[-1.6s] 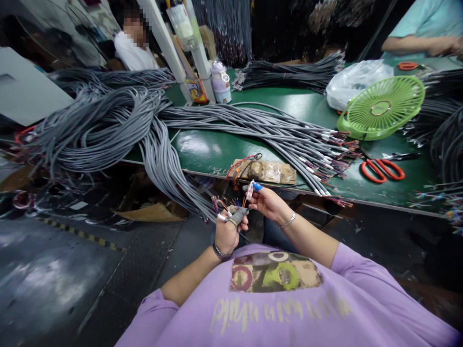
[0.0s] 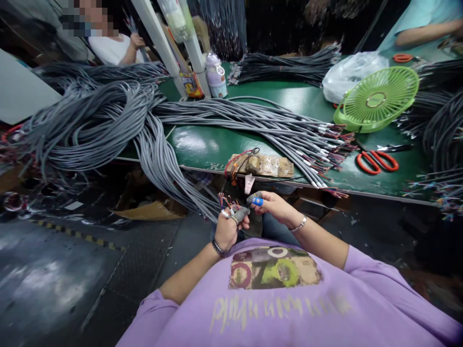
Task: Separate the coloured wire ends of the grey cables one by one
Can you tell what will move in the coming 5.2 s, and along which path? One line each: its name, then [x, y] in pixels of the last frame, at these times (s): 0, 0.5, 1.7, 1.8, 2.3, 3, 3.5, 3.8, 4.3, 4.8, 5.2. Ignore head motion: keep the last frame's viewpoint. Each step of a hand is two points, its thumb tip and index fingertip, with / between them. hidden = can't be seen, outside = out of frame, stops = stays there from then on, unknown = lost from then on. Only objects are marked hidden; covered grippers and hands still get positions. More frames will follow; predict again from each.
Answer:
left hand: [246, 208]/[246, 213] [252, 213]/[250, 219] [249, 213]/[249, 219] [248, 212]/[248, 217] [260, 226]/[256, 232] [249, 214]/[249, 218] [243, 209]/[243, 215] [243, 208]/[242, 212] [248, 202]/[246, 205] stops
right hand: [251, 202]/[249, 203] [244, 203]/[252, 207] [255, 195]/[252, 200] [253, 201]/[255, 207] [247, 204]/[251, 206] [244, 209]/[249, 210] [247, 207]/[251, 209] [258, 188]/[255, 197] [250, 176]/[243, 185] [254, 173]/[243, 183] [255, 172]/[243, 182]

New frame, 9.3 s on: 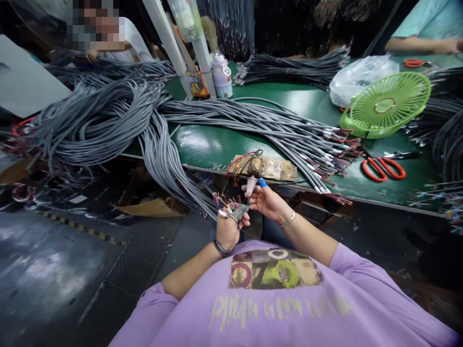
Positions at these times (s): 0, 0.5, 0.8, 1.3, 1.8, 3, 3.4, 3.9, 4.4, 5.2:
left hand: [245, 206]/[244, 210] [254, 212]/[251, 217] [247, 208]/[247, 213] [245, 202]/[244, 204] [249, 201]/[246, 205] [245, 207]/[246, 214] [249, 202]/[249, 207] [252, 201]/[250, 206] [243, 201]/[242, 207] [248, 199]/[246, 207]
right hand: [259, 179]/[248, 191] [250, 206]/[252, 208] [249, 205]/[251, 208] [253, 180]/[249, 190] [255, 175]/[245, 183] [250, 206]/[251, 208] [254, 180]/[249, 191] [257, 173]/[247, 184] stops

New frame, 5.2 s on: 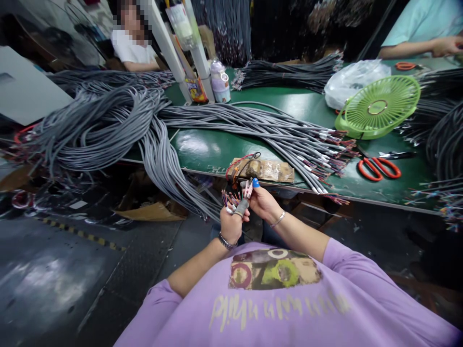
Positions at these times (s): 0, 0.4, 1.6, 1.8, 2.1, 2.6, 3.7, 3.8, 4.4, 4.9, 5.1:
bunch of grey cables with coloured wire ends: [169, 172] [168, 172] [170, 199] [168, 194] [167, 191] [168, 186] [172, 183] stops
left hand: [246, 200]/[245, 208] [242, 206]/[242, 213] [256, 241]/[252, 219] [242, 231]/[240, 216] [257, 237]/[255, 226] [254, 235]/[252, 240] [252, 229]/[252, 234] [251, 225]/[248, 230] [252, 225]/[248, 231] [247, 220]/[246, 227] [249, 222]/[247, 231]
right hand: [255, 177]/[246, 186] [262, 180]/[250, 191] [251, 232]/[250, 231] [255, 228]/[255, 226] [254, 234]/[254, 231] [271, 203]/[274, 209] [251, 226]/[253, 225] [251, 224]/[255, 224] [256, 210]/[257, 214] [251, 225]/[256, 226] [253, 220]/[255, 221]

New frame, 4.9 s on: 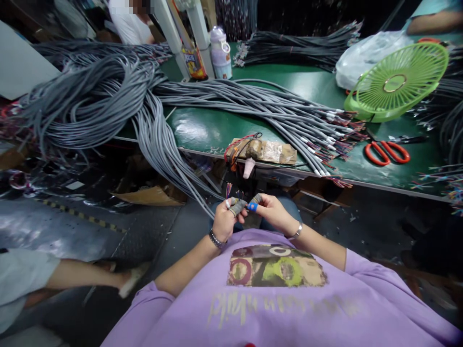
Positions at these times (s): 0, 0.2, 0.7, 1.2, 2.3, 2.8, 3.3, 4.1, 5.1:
bunch of grey cables with coloured wire ends: [166, 156] [166, 156] [166, 156] [167, 156] [165, 149] [165, 148] [162, 150] [161, 149] [162, 146]
left hand: [244, 201]/[243, 208] [246, 203]/[244, 212] [247, 205]/[245, 214] [246, 202]/[244, 208] [247, 202]/[244, 208] [245, 197]/[242, 205] [242, 195]/[241, 202] [245, 198]/[240, 207] [244, 183]/[243, 187]
right hand: [248, 206]/[253, 208] [251, 201]/[252, 202] [248, 202]/[251, 202] [248, 201]/[251, 202] [247, 193]/[250, 194] [245, 193]/[249, 196] [246, 194]/[248, 196] [257, 174]/[259, 180] [254, 155]/[243, 166]

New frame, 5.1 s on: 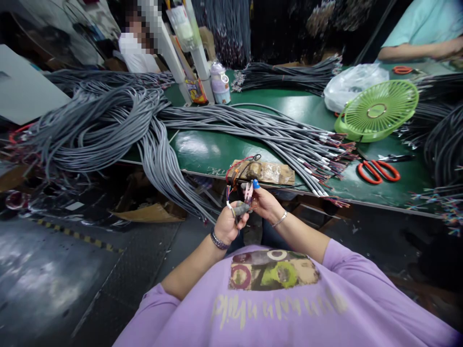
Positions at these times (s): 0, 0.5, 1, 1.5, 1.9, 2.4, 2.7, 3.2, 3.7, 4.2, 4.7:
left hand: [247, 206]/[245, 209] [249, 211]/[247, 217] [247, 207]/[246, 212] [246, 209]/[245, 217] [245, 207]/[245, 212] [244, 207]/[245, 211] [246, 206]/[245, 210] [244, 209]/[244, 216] [248, 213]/[246, 219] [251, 217]/[247, 225] [250, 218]/[247, 225]
right hand: [255, 177]/[245, 187] [255, 182]/[246, 190] [253, 180]/[246, 189] [253, 182]/[246, 191] [252, 184]/[246, 190] [251, 181]/[247, 190] [252, 182]/[246, 187] [251, 182]/[246, 192] [245, 209]/[251, 209] [257, 207]/[254, 204] [248, 218]/[253, 218]

